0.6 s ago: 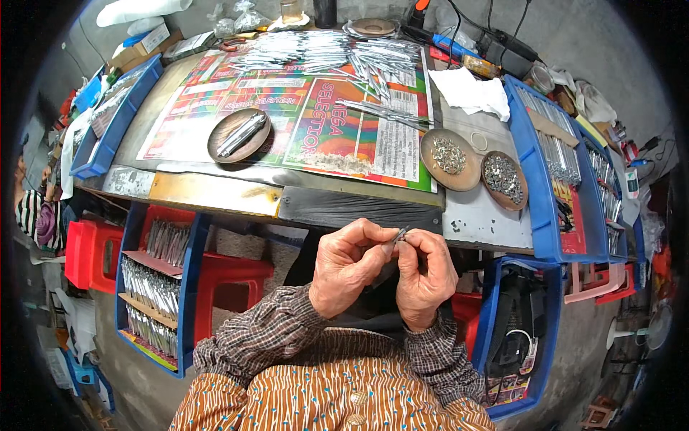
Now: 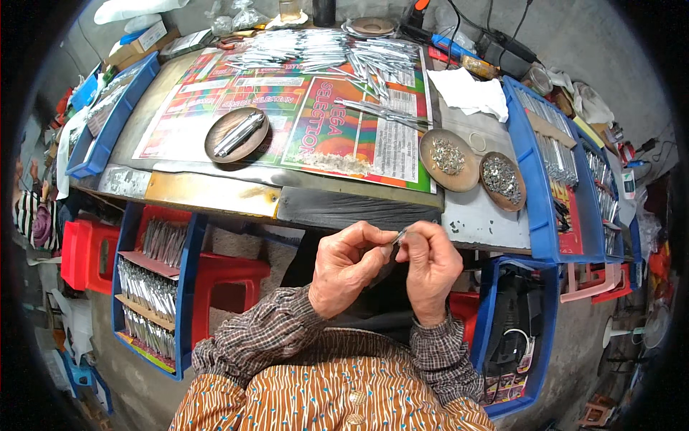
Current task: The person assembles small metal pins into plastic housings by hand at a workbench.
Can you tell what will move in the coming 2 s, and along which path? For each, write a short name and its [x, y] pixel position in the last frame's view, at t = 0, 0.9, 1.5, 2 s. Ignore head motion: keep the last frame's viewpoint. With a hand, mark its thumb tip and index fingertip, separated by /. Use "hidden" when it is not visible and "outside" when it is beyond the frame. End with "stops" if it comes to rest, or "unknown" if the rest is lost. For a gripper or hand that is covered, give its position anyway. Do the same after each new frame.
slim silver pen housing: [397, 238] [390, 241] [389, 234] [331, 219]
left hand: [387, 247]/[393, 236] [376, 251]/[387, 241] [375, 249]/[381, 238] [317, 235]/[330, 223]
right hand: [404, 235]/[411, 225] [385, 241]/[408, 209] [380, 235]/[392, 240] [415, 223]/[423, 230]

